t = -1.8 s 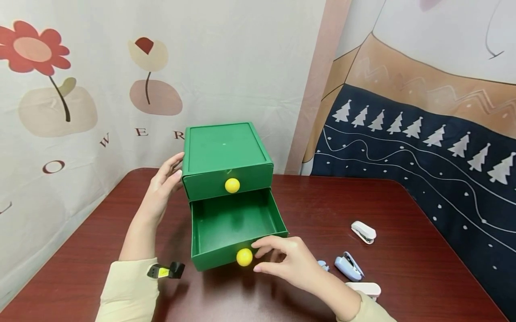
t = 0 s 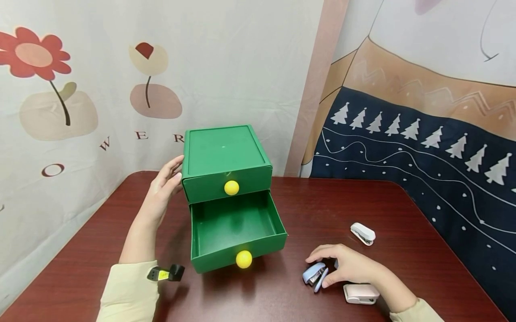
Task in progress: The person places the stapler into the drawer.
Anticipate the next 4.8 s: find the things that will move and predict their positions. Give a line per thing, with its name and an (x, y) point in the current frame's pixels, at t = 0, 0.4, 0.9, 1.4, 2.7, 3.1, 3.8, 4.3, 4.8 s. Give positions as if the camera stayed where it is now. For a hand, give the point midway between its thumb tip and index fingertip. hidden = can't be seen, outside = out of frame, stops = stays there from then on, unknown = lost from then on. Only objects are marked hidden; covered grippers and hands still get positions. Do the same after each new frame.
light blue mini stapler: (315, 276) (315, 276) (315, 269) (318, 252) (280, 213) (264, 213) (260, 220) (260, 232) (260, 232)
right hand: (308, 275) (306, 280) (305, 272) (307, 253) (268, 214) (252, 214) (247, 221) (249, 222) (270, 221)

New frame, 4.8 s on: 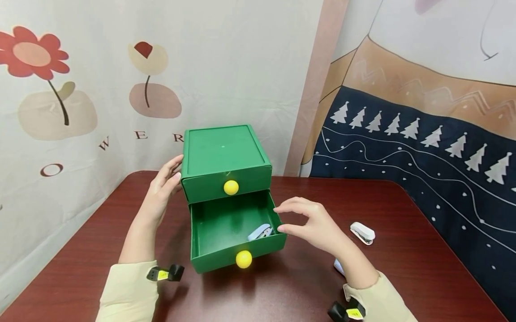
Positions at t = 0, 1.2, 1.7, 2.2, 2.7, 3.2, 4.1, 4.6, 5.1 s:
light blue mini stapler: (340, 267) (340, 267) (340, 267) (348, 268) (346, 267) (345, 265) (330, 245) (316, 230) (291, 219)
right hand: (270, 220) (326, 251) (340, 260) (339, 265) (335, 266) (331, 266) (315, 245) (302, 230) (277, 220)

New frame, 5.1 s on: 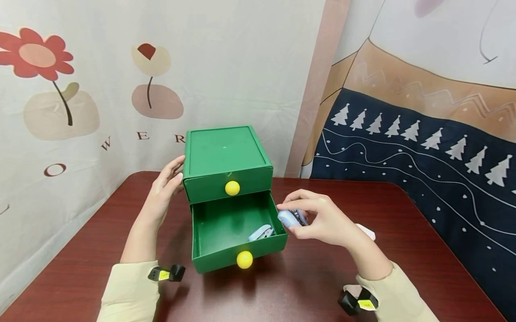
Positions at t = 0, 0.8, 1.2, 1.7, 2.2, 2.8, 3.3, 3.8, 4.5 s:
light blue mini stapler: (292, 219) (251, 219) (245, 221) (244, 223) (248, 221) stops
right hand: (278, 220) (236, 220) (230, 222) (231, 222) (252, 222) (294, 222) (314, 221) (333, 222) (350, 224)

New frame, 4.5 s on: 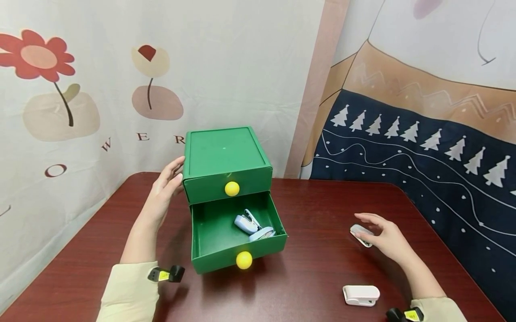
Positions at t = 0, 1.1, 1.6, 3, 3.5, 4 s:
white mini stapler: (361, 235) (362, 235) (360, 234) (336, 222) (312, 223) (283, 219)
right hand: (349, 224) (355, 232) (354, 231) (330, 220) (305, 221) (274, 220)

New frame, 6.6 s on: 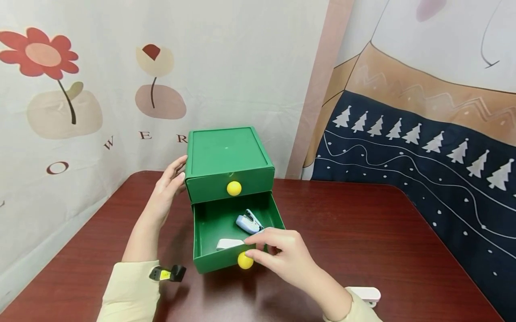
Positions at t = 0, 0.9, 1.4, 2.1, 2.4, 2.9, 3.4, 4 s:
green drawer with yellow knob: (239, 236) (238, 233) (233, 218) (232, 209) stops
green drawer with yellow knob: hidden hidden hidden (233, 228) (233, 228) (233, 228) (233, 229) (236, 242)
right hand: (238, 252) (233, 259) (227, 229) (225, 213) (233, 215) (228, 228) (227, 236) (232, 263)

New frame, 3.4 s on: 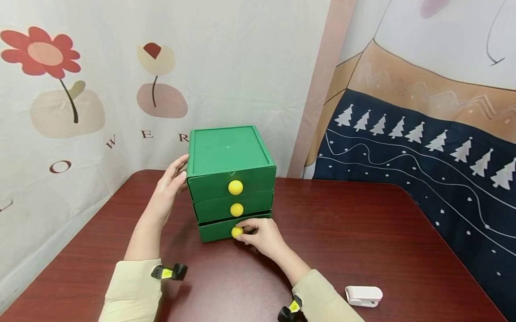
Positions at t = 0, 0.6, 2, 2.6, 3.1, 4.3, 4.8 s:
green drawer with yellow knob: (235, 228) (237, 241) (240, 245) stops
cream mini stapler: (364, 295) (364, 295) (364, 295) (364, 295) (363, 295) (327, 257) (298, 236)
right hand: (228, 235) (234, 262) (314, 269) (341, 283) (345, 295) (308, 258) (279, 237)

